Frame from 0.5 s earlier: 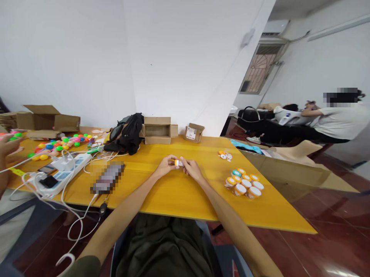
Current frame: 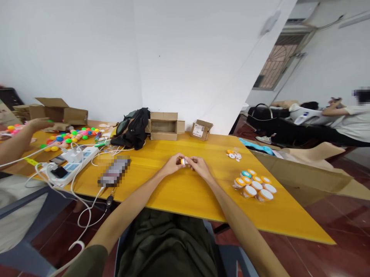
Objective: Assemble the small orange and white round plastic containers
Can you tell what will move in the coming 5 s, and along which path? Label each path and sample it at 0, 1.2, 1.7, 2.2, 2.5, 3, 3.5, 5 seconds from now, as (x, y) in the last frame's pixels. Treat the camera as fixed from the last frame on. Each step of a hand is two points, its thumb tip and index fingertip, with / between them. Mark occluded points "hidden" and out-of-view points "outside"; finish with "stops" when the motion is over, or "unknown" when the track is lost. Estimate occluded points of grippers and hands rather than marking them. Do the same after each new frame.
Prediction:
assembled orange and white container: (183, 162) (228, 171) (233, 175) stops
orange round lid: (230, 152) (230, 152) hidden hidden hidden hidden hidden (173, 160)
white round container base: (232, 155) (232, 155) hidden hidden hidden hidden hidden (181, 160)
left hand: (188, 167)/(184, 160) (223, 177)/(233, 167) (199, 173)/(204, 164) (197, 172)/(201, 167) (192, 163)/(194, 159) (173, 153)/(175, 150) (169, 157)/(174, 151) (173, 158)/(174, 150)
right hand: (184, 158)/(187, 164) (236, 145)/(240, 146) unknown

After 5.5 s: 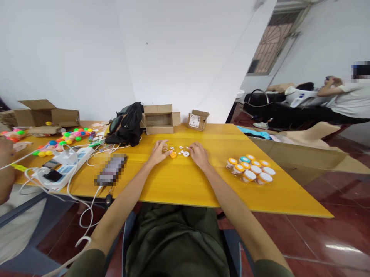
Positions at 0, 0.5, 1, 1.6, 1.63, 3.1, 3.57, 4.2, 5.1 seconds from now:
orange round lid: (173, 155) (173, 154) (172, 154) (177, 155) (177, 155) (194, 152) (193, 153) (194, 154) (187, 159)
left hand: (169, 152)/(168, 141) (160, 145)/(161, 141) (174, 158)/(175, 154) (180, 160)/(179, 153) (180, 161)/(179, 152) (175, 154)/(174, 150) (178, 156)/(180, 156) (178, 159)/(182, 157) (172, 155)/(178, 153)
right hand: (188, 148)/(186, 150) (181, 154)/(179, 155) (185, 153)/(183, 153) (176, 154)/(178, 157) (176, 153)/(178, 156) (195, 150)/(192, 151) (186, 154)/(184, 153) (189, 156)/(189, 154) (180, 164)/(177, 164)

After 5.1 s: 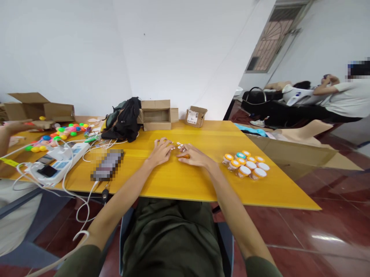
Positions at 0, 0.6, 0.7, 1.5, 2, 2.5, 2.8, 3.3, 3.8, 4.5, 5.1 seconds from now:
white round container base: (183, 150) (183, 150) (183, 150) (183, 150) (183, 150) hidden hidden hidden hidden (184, 149) (174, 153)
right hand: (177, 161)/(174, 160) (179, 153)/(174, 152) (180, 151)/(175, 150) (181, 151)/(179, 151) (183, 148)/(181, 149) (183, 147)/(179, 148) (183, 147)/(178, 148) (181, 148)/(174, 146) (178, 159)/(179, 155) (186, 150)/(184, 152) (175, 153)/(175, 156)

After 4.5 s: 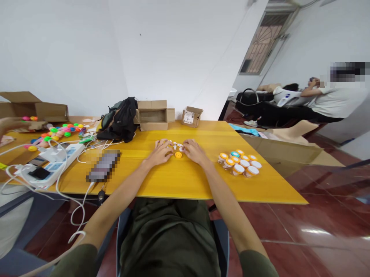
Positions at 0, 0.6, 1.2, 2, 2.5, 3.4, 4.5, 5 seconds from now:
white round container base: (181, 149) (171, 153) (170, 158) (167, 149) (169, 157) stops
left hand: (171, 155)/(174, 155) (163, 146)/(167, 145) (170, 160)/(171, 155) (168, 150)/(167, 148) (170, 158)/(170, 156) (162, 149)/(170, 147) (167, 153)/(168, 156) (167, 155)/(169, 158)
right hand: (182, 150)/(180, 152) (172, 153)/(172, 156) (175, 147)/(172, 147) (173, 152)/(171, 153) (176, 155)/(176, 155) (174, 151)/(172, 152) (174, 151)/(172, 153) (173, 153)/(171, 156)

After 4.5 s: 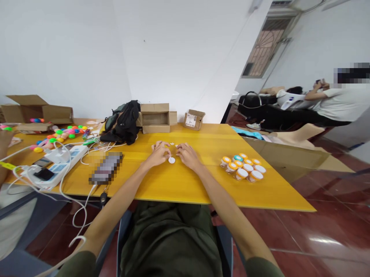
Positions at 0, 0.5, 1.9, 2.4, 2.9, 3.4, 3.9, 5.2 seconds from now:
left hand: (169, 156)/(170, 159) (169, 158)/(171, 161) (173, 161)/(172, 161) stops
right hand: (176, 154)/(174, 156) (175, 156)/(173, 158) (173, 159)/(171, 161) (175, 156)/(172, 159) (174, 160)/(169, 163) (176, 154)/(171, 156) stops

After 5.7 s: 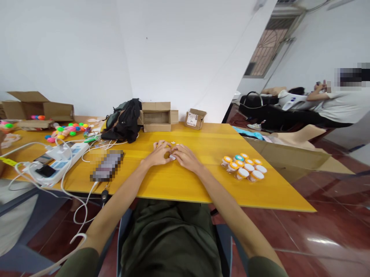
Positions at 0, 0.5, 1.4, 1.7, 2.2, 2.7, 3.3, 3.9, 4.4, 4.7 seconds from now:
right hand: (173, 155)/(171, 159) (173, 157)/(169, 159) (174, 152)/(173, 155) (181, 148)/(178, 150) (182, 146)/(181, 149) (184, 145)/(182, 149) (180, 146)/(179, 150) (179, 154)/(179, 151) (176, 153)/(178, 153) (175, 154)/(178, 154)

